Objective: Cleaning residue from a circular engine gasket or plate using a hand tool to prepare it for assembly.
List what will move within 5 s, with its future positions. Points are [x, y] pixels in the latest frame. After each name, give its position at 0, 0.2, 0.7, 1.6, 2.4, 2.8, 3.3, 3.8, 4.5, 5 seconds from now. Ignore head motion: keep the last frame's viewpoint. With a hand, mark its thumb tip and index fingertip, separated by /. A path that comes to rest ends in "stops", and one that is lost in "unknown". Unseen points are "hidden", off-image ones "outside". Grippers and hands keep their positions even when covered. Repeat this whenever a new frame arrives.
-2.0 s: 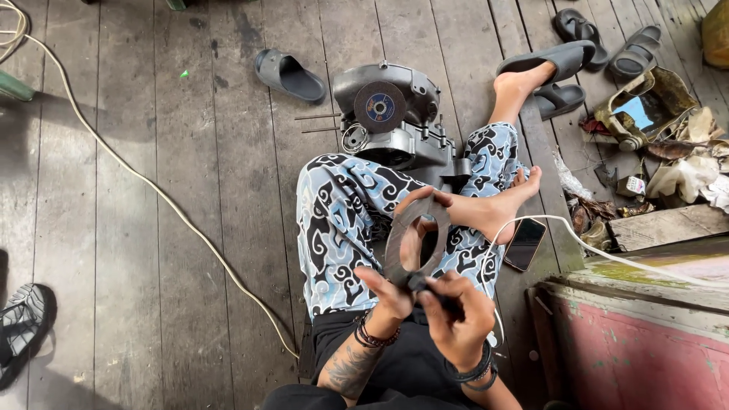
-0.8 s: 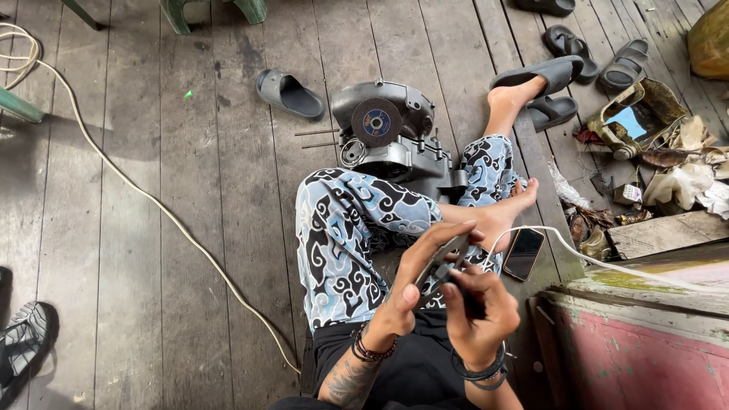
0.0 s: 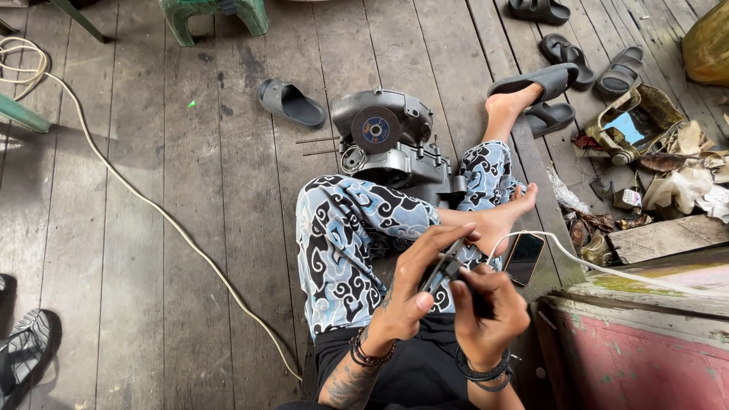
dark ring-shaped clutch plate: [441, 269] [450, 272] [435, 266] [435, 275] [435, 276] [403, 265] [423, 260] [419, 258] [412, 252] [420, 260]
small blue-handled brush: [469, 287] [479, 283] [462, 287] [462, 271] [462, 270] [454, 293] [435, 298] [429, 299] [424, 288] [434, 289]
left hand: [434, 297]/[473, 233] [442, 302]/[478, 235] [423, 290]/[466, 225] [419, 319]/[456, 233] [414, 319]/[458, 237] [363, 298]/[418, 213] [404, 269]/[445, 209] [399, 263]/[437, 210] [395, 261]/[432, 208] [405, 264]/[445, 214]
right hand: [455, 281]/[466, 281] [463, 279]/[475, 280] [444, 283]/[458, 285] [467, 268]/[470, 254] [470, 271]/[473, 254] [460, 295]/[464, 275] [423, 298]/[429, 292] [418, 296]/[423, 296] [419, 292]/[423, 283] [424, 290]/[428, 283]

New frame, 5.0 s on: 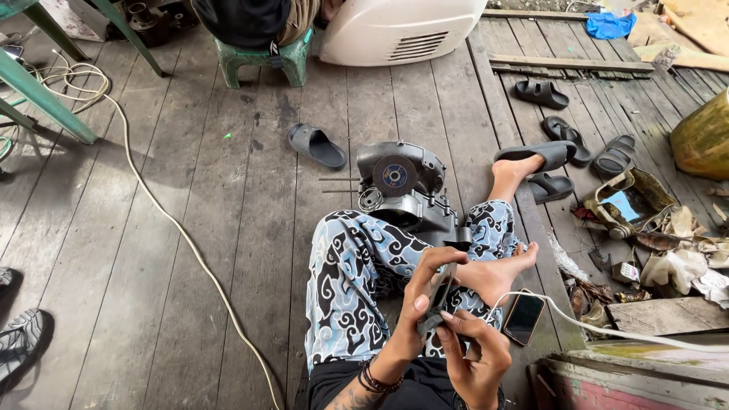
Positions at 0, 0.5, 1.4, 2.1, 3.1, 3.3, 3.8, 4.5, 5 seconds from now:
dark ring-shaped clutch plate: [439, 296] [434, 295] [417, 280] [414, 281] [444, 304] [443, 296] [439, 293] [442, 297] [431, 292]
small blue-handled brush: [445, 329] [450, 321] [436, 325] [434, 332] [487, 303] [487, 304] [484, 309] [481, 315] [461, 325]
left hand: [426, 297]/[464, 257] [422, 294]/[466, 257] [394, 272]/[436, 239] [382, 278]/[430, 235] [420, 309]/[467, 267] [417, 303]/[460, 260] [411, 302]/[453, 258] [415, 311]/[457, 267] [408, 309]/[445, 261]
right hand: [435, 330]/[440, 323] [441, 327]/[444, 322] [430, 329]/[433, 328] [429, 329]/[434, 327] [477, 303]/[485, 302] [479, 300]/[486, 300] [470, 303]/[477, 301] [467, 311]/[475, 308] [447, 318]/[453, 314]

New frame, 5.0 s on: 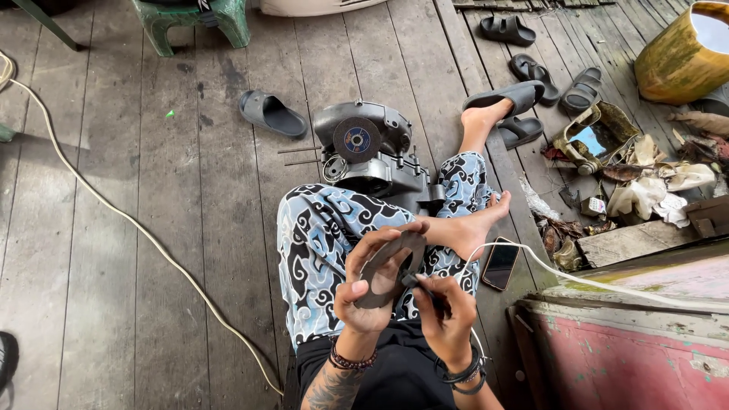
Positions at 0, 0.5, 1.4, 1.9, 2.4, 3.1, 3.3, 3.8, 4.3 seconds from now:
small blue-handled brush: [428, 293] [428, 289] [431, 288] [429, 289] [425, 289] [423, 300] [434, 288] [430, 292] [445, 278]
left hand: [367, 291]/[401, 235] [361, 289]/[391, 233] [362, 302]/[392, 244] [360, 295]/[390, 240] [356, 289]/[385, 232] [352, 285]/[380, 230] [365, 296]/[396, 241] [357, 296]/[388, 238] [343, 295]/[378, 239]
right hand: [414, 288]/[420, 283] [413, 287]/[421, 283] [415, 287]/[425, 284] [413, 285]/[421, 283] [411, 288]/[420, 288] [407, 296]/[414, 293] [418, 286]/[425, 285] [421, 288]/[425, 286] [434, 280]/[436, 272]

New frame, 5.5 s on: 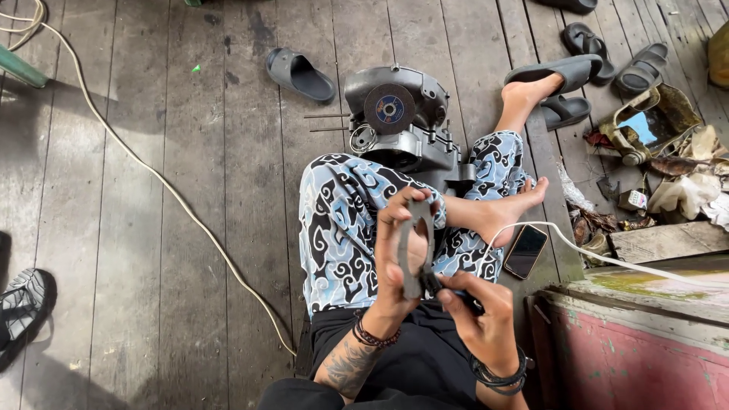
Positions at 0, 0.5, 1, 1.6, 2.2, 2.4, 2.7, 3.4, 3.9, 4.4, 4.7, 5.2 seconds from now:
dark ring-shaped clutch plate: [416, 247] [416, 255] [411, 252] [427, 251] [446, 257] [444, 258] [435, 249] [444, 256] [435, 257] [426, 255] [422, 256] [367, 234]
small blue-handled brush: [453, 293] [453, 295] [447, 302] [451, 296] [466, 287] [482, 259] [482, 251] [475, 256] [472, 254] [462, 257] [427, 302] [459, 256]
left hand: [397, 270]/[411, 215] [400, 284]/[408, 222] [389, 277]/[406, 220] [407, 278]/[433, 226] [418, 278]/[472, 222] [417, 285]/[475, 213] [424, 274]/[454, 203] [435, 297]/[471, 226] [423, 295]/[461, 225] [425, 293]/[456, 220] [408, 287]/[444, 219] [332, 250]/[360, 184]
right hand: [440, 295]/[441, 289] [436, 300]/[441, 290] [427, 307]/[432, 297] [427, 298]/[441, 298] [443, 284]/[455, 280] [459, 256]/[471, 249] [462, 245]/[474, 247] [471, 252]/[481, 261] [468, 251]/[477, 254] [453, 260]/[459, 259] [415, 302]/[421, 293] [456, 261]/[455, 258]

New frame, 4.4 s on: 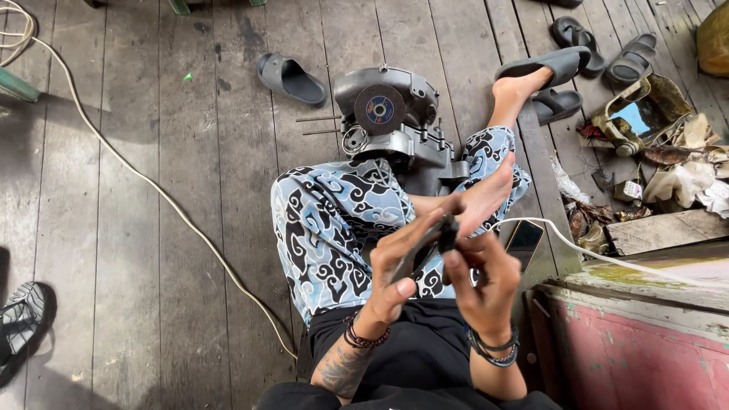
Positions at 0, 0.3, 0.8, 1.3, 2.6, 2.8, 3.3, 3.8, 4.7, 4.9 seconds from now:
dark ring-shaped clutch plate: [418, 251] [414, 252] [359, 232] [349, 217] [342, 184] [328, 174] [328, 171] [328, 171] [333, 179] [333, 183]
small blue-handled brush: [456, 251] [423, 297] [454, 250] [426, 241] [420, 185] [412, 183] hidden hidden hidden hidden
left hand: [417, 289]/[447, 215] [401, 283]/[435, 214] [325, 249]/[351, 182] [319, 230]/[341, 169] [315, 192]/[334, 149] [303, 183]/[318, 143] [303, 179]/[318, 142] [302, 181]/[317, 142] [307, 189]/[323, 146] [306, 192]/[322, 149]
right hand: [447, 255]/[452, 253] [411, 297]/[416, 288] [451, 255]/[451, 252] [429, 252]/[430, 230] [436, 190]/[439, 184] [424, 191]/[426, 179] [390, 233]/[394, 234] [402, 238]/[404, 239] stops

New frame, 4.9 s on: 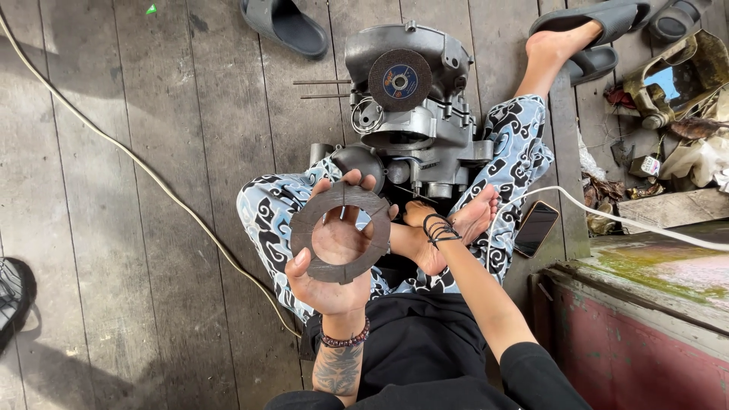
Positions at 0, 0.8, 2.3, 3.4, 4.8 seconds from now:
dark ring-shaped clutch plate: [341, 232] [352, 268] [434, 352] outside outside
screwdriver with dark handle: hidden hidden [570, 406] outside outside
left hand: [305, 253]/[326, 180] [310, 294]/[341, 200] [385, 375]/[421, 278] outside/[441, 357] outside/[449, 395]
right hand: [407, 216]/[414, 219] [408, 219]/[410, 217] [524, 379]/[541, 368] [497, 363]/[509, 366] [497, 364]/[506, 368]

